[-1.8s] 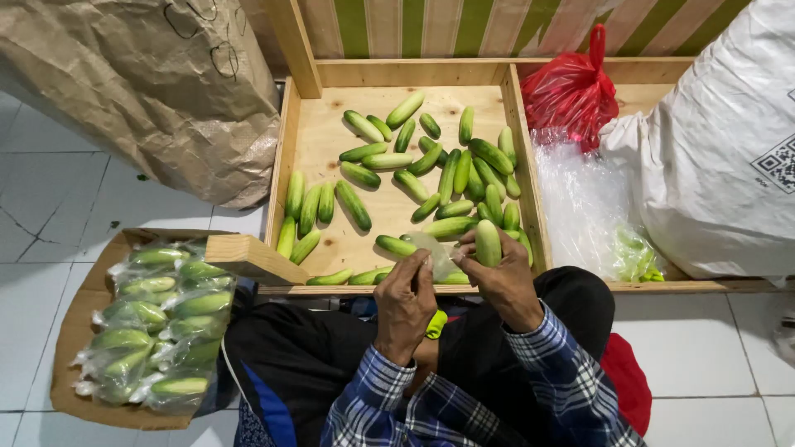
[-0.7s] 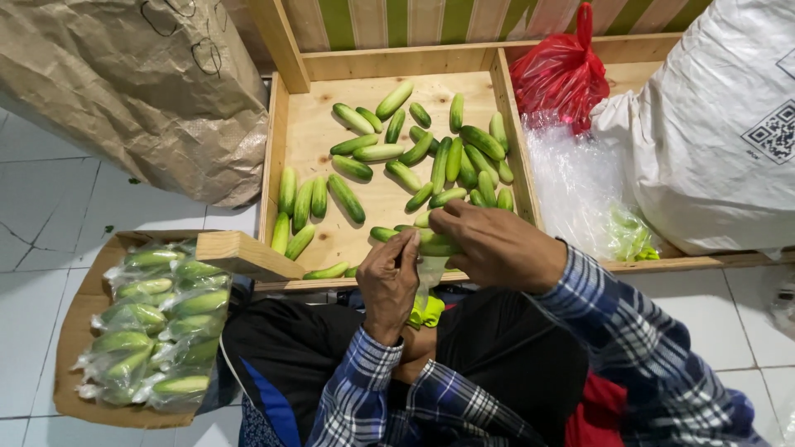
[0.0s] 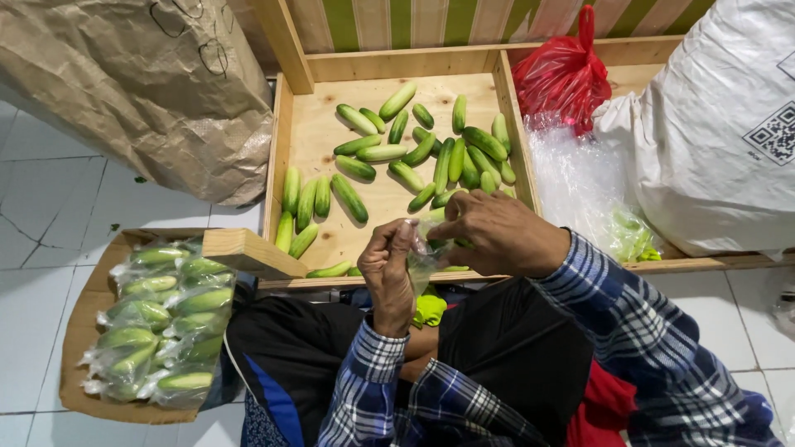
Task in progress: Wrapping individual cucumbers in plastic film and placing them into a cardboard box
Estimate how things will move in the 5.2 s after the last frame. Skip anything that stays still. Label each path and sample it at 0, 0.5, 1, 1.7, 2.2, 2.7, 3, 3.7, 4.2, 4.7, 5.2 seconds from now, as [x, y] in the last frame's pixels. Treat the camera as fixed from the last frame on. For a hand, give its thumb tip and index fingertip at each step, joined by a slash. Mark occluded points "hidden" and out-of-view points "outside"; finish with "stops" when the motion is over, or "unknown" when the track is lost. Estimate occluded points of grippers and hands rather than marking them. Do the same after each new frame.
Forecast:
pale green cucumber: [422, 263] [436, 254] [428, 263] [428, 263] [428, 268] [409, 266] [421, 272] [411, 272] [425, 260] stops
left hand: [407, 227]/[415, 222] [425, 249]/[408, 219] [428, 246]/[411, 242] [423, 248]/[402, 249] [401, 246]/[396, 242] [390, 245]/[384, 243] [389, 246]/[384, 246] [393, 246]/[390, 248] [440, 252]/[430, 232] [436, 241]/[430, 239] [431, 236]/[423, 236]
right hand: [440, 263]/[440, 245] [453, 235]/[458, 241] [462, 251]/[467, 241] [465, 245]/[472, 168] [468, 233]/[455, 228] [448, 266]/[447, 201] [453, 238]/[449, 228] [450, 241]/[446, 231] [441, 239]/[438, 231] [439, 239]/[442, 231] [432, 238]/[436, 230]

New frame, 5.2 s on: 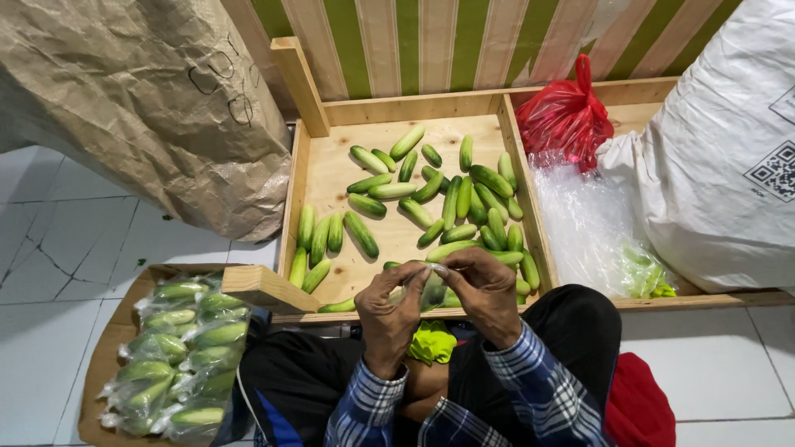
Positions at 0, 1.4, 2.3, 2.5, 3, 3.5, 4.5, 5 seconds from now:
pale green cucumber: [432, 291] [434, 290] [439, 284] [441, 287] [440, 288] [433, 290] [433, 295] [430, 312]
small clear plastic bag: [432, 284] [431, 281] [439, 276] [440, 278] [440, 281] [435, 278] [435, 288] [431, 305]
left hand: [433, 267]/[426, 267] [440, 274]/[431, 267] [438, 260]/[434, 258] [431, 261]/[432, 254] [444, 266]/[445, 257] [439, 267]/[442, 257] [442, 271]/[429, 262] [450, 283]/[448, 263]
right hand: [436, 269]/[440, 262] [445, 270]/[451, 264] [450, 261]/[454, 257] [453, 260]/[458, 257] [451, 261]/[453, 256] [437, 275]/[444, 258] [444, 277]/[445, 247] [447, 292]/[447, 278]

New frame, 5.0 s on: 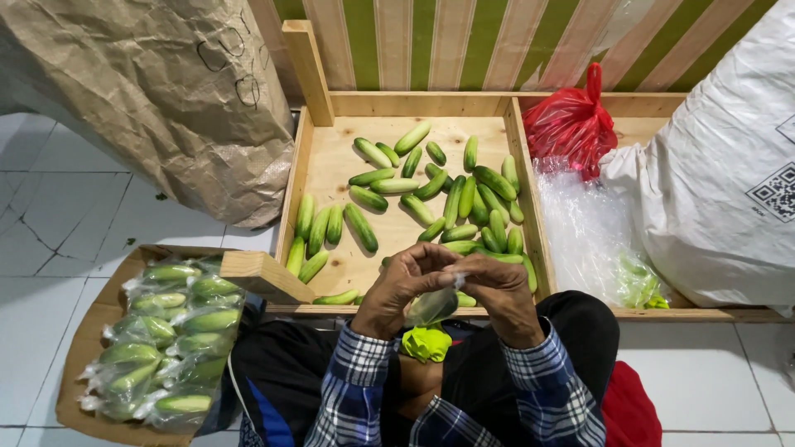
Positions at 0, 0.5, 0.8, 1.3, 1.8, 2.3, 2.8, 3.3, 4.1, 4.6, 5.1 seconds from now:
pale green cucumber: [434, 305] [437, 308] [435, 297] [439, 303] [433, 303] [433, 308] [437, 313] [448, 321] [428, 272] [416, 280] [424, 283]
small clear plastic bag: [435, 299] [439, 298] [437, 287] [443, 291] [437, 287] [436, 293] [437, 306] [448, 316] [429, 269] [421, 280] [424, 280]
left hand: [456, 277]/[454, 258] [450, 264]/[455, 274] [443, 253]/[442, 264] [453, 262]/[455, 265] [438, 262]/[442, 265] [435, 265]/[441, 269] [444, 272]/[443, 283] [448, 276]/[448, 286] [419, 270]/[446, 285] [425, 273]/[443, 264] [435, 273]/[428, 285]
right hand: [451, 287]/[452, 273] [457, 269]/[453, 263] [456, 263]/[442, 254] [473, 244]/[464, 240] [452, 257]/[452, 253] [482, 241]/[475, 243] [453, 274]/[447, 262] [458, 275]/[450, 270] [441, 260]/[445, 249] [454, 294]/[454, 284] [438, 299]/[438, 292]

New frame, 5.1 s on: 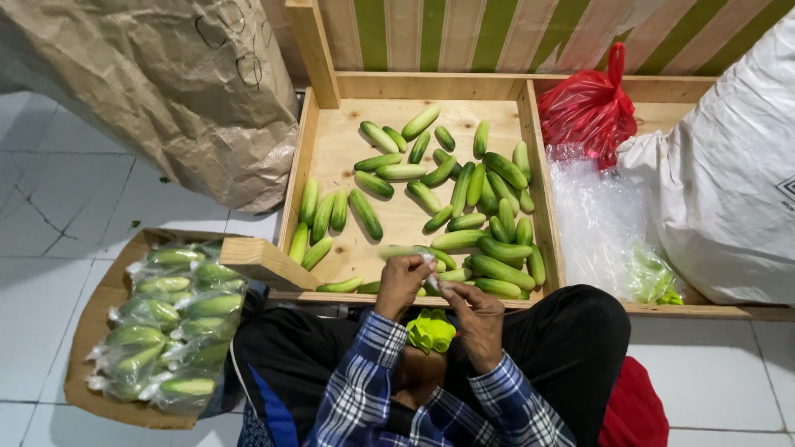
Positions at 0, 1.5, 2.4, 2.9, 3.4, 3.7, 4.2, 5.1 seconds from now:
pale green cucumber: [429, 276] [435, 299] [429, 281] [434, 283] [433, 282] [435, 284] [431, 287] [429, 283]
small clear plastic bag: [429, 272] [434, 292] [428, 275] [433, 277] [433, 275] [433, 278] stops
left hand: [440, 265]/[432, 277] [425, 262]/[425, 261] [421, 262]/[424, 254] [424, 265]/[427, 257] [425, 266]/[429, 260] [428, 269]/[426, 265] [419, 268]/[419, 273] [417, 267]/[415, 267]
right hand: [442, 292]/[442, 286] [428, 257]/[437, 253] [426, 268]/[427, 255] [433, 269]/[432, 267] [436, 269]/[432, 265] [430, 267]/[425, 264] [425, 268]/[420, 265] [424, 268]/[415, 256]

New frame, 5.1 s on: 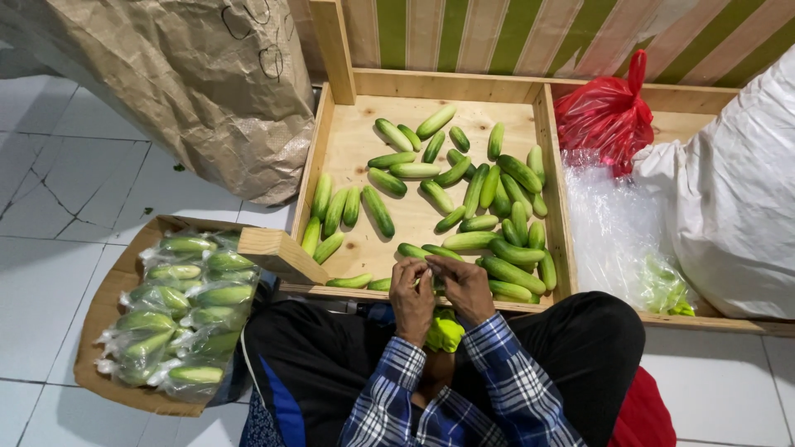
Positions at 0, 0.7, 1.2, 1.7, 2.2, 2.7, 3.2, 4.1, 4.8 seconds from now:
pale green cucumber: [439, 286] [430, 287] [432, 281] [386, 281] [257, 326] [188, 351] [206, 351] [193, 337] [199, 354]
small clear plastic bag: [437, 283] [429, 281] [429, 276] [381, 280] [257, 326] [188, 351] [206, 351] [193, 337] [199, 354]
left hand: [428, 269]/[425, 269] [416, 268]/[416, 273] [410, 270]/[411, 272] [324, 290]/[326, 285] [159, 343]/[166, 335] [110, 362]/[110, 363] [149, 365]/[149, 370] [171, 367]/[163, 347] [190, 356]/[183, 353]
right hand: [435, 270]/[426, 258] [427, 279]/[424, 265] [423, 285]/[421, 253] [392, 306]/[388, 268] [263, 332]/[268, 317] [202, 340]/[191, 327] [220, 344]/[201, 324] [188, 353]/[183, 355] [210, 363]/[208, 354]

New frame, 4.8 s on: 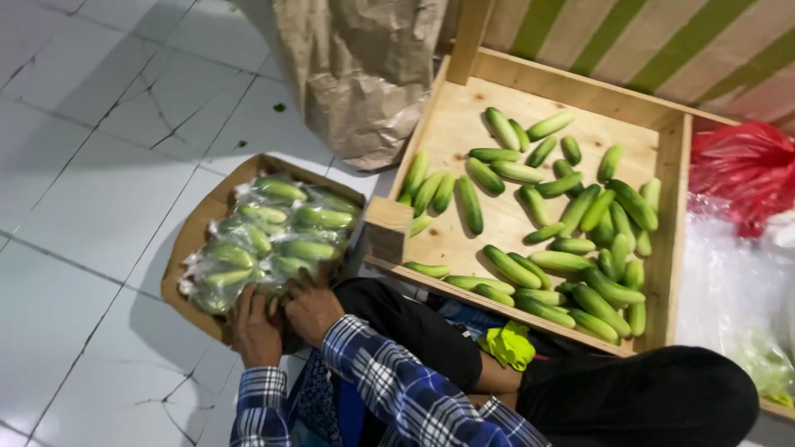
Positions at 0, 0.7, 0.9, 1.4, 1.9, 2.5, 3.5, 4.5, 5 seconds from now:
pale green cucumber: [276, 298] [278, 321] stops
small clear plastic bag: [276, 298] [276, 323] stops
neon yellow cloth: [507, 345] [507, 345] [507, 345] [507, 345] [507, 345] [507, 345] [497, 339] [625, 290] [609, 291]
green cucumber with pale end: [443, 192] [443, 192] [443, 192] [459, 192] [465, 204] [493, 252] [539, 273] [585, 316] [568, 323]
dark green cucumber: [470, 205] [470, 205] [470, 205] [487, 200] [499, 193] [534, 205] stops
left hand: [275, 299]/[269, 294] [400, 279]/[397, 267] [463, 263]/[464, 251] [465, 218]/[457, 202] [457, 223]/[457, 205] [496, 259]/[500, 239] [533, 259]/[543, 238] [588, 288]/[602, 272] [573, 295]/[581, 275]
right hand: [290, 310]/[288, 302] [440, 277]/[441, 266] [478, 253]/[483, 251] [473, 231]/[470, 210] [472, 227]/[470, 208] [506, 271]/[500, 243] [506, 344]/[513, 343] [627, 314]/[649, 277] [604, 322]/[629, 275]

